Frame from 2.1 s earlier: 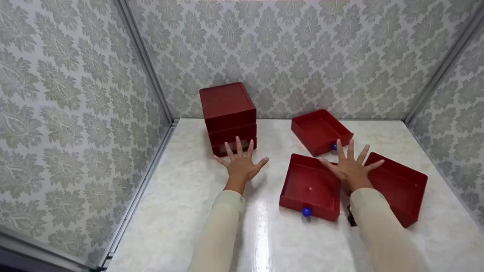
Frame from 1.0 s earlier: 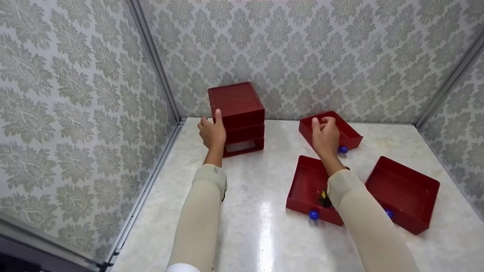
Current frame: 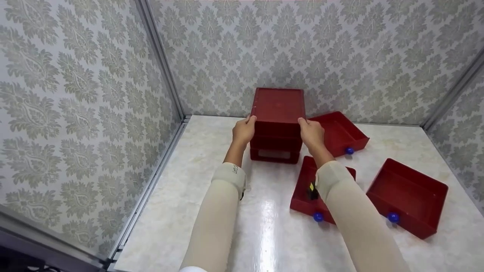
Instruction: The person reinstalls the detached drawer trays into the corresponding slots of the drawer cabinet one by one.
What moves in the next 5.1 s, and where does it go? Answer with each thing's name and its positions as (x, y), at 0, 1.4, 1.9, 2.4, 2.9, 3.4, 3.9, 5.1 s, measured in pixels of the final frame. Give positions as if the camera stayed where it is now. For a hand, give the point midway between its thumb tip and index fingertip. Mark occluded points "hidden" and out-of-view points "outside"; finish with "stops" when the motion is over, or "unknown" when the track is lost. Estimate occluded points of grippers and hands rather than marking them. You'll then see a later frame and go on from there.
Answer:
red drawer with blue knob: (312, 190) (312, 190) (311, 197) (277, 195) (273, 187) (273, 179) (274, 174) (275, 165)

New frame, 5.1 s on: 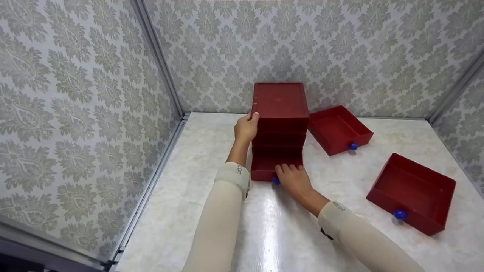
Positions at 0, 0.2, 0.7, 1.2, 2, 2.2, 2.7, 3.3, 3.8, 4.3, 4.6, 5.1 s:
red drawer with blue knob: (277, 163) (278, 166) (277, 166) (277, 164) (278, 157) (277, 156) (277, 153) stops
right hand: (275, 170) (267, 184) (261, 194) (262, 186) (265, 174) (265, 170) (265, 166) (267, 167) (298, 150) (328, 144) (333, 151) unknown

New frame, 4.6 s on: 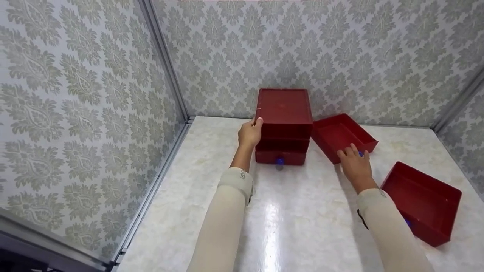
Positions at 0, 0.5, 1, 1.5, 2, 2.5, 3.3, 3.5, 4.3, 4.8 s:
red drawer with blue knob: (343, 138) (349, 143) (356, 148) (356, 147) (348, 150) (336, 167) (300, 188) (292, 184) (285, 171) (281, 169)

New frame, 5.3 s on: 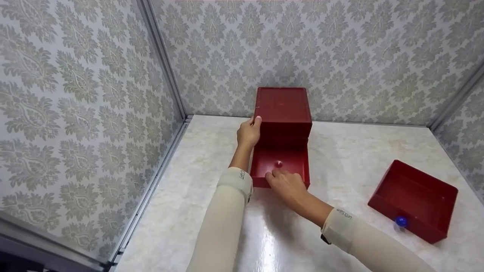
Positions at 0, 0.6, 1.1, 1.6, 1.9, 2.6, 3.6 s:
red drawer with blue knob: (280, 163) (280, 165) (279, 166) (280, 165) (281, 162) (282, 152) (280, 145)
right hand: (272, 177) (260, 194) (260, 216) (263, 206) (265, 199) (269, 180) (271, 169)

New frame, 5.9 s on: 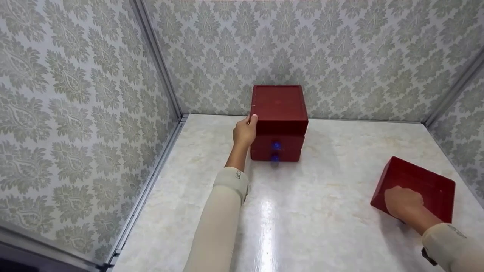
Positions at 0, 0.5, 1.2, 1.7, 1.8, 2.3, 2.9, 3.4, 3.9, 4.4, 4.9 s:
red drawer with blue knob: (414, 193) (395, 191) (341, 187) (296, 184) (292, 181) (280, 169) (278, 156) (277, 149) (277, 148) (276, 148) (278, 144)
right hand: (388, 206) (370, 207) (321, 208) (287, 214) (283, 211) (273, 198) (269, 185) (264, 163) (258, 173) (270, 191) (273, 175)

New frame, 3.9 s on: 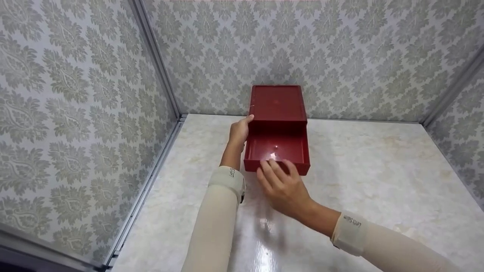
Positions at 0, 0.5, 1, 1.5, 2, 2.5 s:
red drawer with blue knob: (277, 149) (276, 149) (277, 145) (277, 140) (278, 133) (278, 129)
right hand: (258, 173) (269, 191) (272, 176) (273, 165) (273, 154) (277, 152)

